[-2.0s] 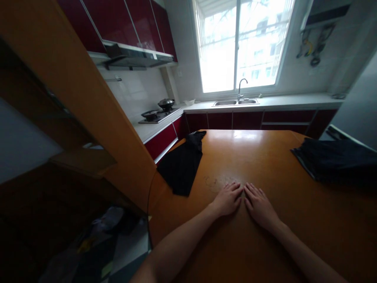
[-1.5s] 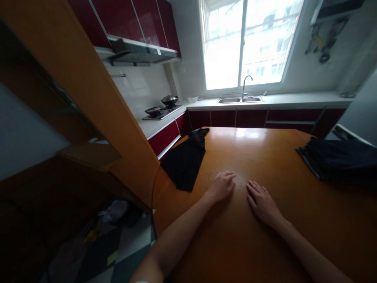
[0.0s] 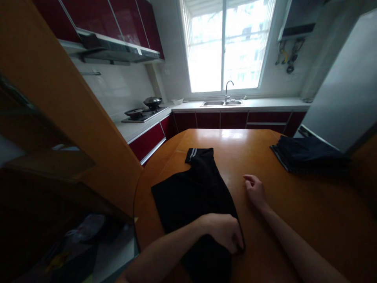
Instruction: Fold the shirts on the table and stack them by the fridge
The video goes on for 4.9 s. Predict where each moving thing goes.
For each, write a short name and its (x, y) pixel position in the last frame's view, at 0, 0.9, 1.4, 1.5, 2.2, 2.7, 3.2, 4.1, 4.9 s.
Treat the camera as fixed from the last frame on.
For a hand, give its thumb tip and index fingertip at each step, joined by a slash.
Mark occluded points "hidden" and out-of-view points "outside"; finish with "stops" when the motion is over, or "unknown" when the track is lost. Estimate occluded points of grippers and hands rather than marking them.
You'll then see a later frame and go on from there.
black shirt with white-striped sleeves: (194, 200) (203, 210) (212, 217) (213, 220) (209, 214) (211, 212) (212, 212) (210, 210) (215, 215)
left hand: (236, 248)/(243, 246) (207, 158)/(210, 157) (242, 202)/(250, 205) (235, 197)/(243, 200) (215, 179)/(216, 172) (210, 170)/(213, 171) (217, 179)/(220, 174) (237, 197)/(242, 182) (223, 172)/(225, 170)
right hand: (247, 180)/(243, 176) (247, 178)/(243, 175) (260, 171)/(255, 168) (256, 172)/(252, 170) (248, 165)/(249, 168) (260, 164)/(260, 167) (256, 172)/(253, 169) (250, 171)/(243, 167) (249, 164)/(245, 160)

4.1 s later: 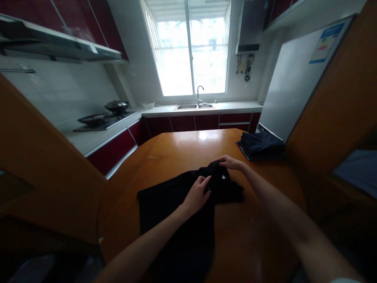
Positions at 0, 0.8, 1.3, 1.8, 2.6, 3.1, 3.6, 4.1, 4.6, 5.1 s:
black shirt with white-striped sleeves: (183, 208) (188, 211) (186, 208) (186, 205) (190, 200) (196, 187) (191, 131) (198, 163) (200, 174) (199, 173)
left hand: (209, 191)/(213, 176) (196, 171)/(198, 169) (188, 171)/(185, 169) (197, 174)/(187, 162) (172, 170)/(174, 159) (165, 140)/(166, 141) (156, 122)/(155, 114) (161, 185)/(165, 175) (150, 209)/(150, 193) (195, 204)/(197, 206)
right hand: (219, 166)/(213, 164) (217, 160)/(213, 157) (211, 167)/(210, 164) (210, 160)/(210, 162) (222, 157)/(221, 158) (217, 140)/(216, 139) (229, 121)/(224, 113) (236, 177)/(230, 170) (248, 199)/(241, 187) (222, 197)/(221, 201)

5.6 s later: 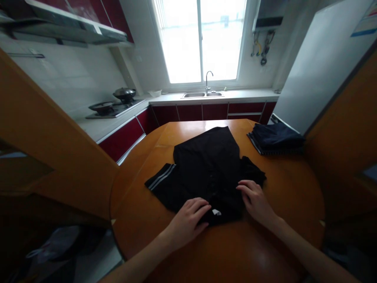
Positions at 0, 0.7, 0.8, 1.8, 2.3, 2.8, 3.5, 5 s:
black shirt with white-striped sleeves: (209, 171) (204, 177) (203, 180) (210, 195) (210, 191) (210, 191) (210, 191) (211, 183)
left hand: (206, 221)/(214, 208) (195, 233)/(205, 234) (187, 240)/(200, 243) (176, 151)/(175, 152) (186, 147)/(187, 146) (187, 141)/(187, 140) (184, 143)/(184, 139) (193, 140)/(190, 139)
right hand: (243, 191)/(236, 189) (253, 171)/(255, 167) (254, 177)/(255, 174) (223, 158)/(223, 155) (217, 159)/(216, 155) (217, 160)/(216, 155) (218, 160)/(216, 155) (230, 134)/(229, 134)

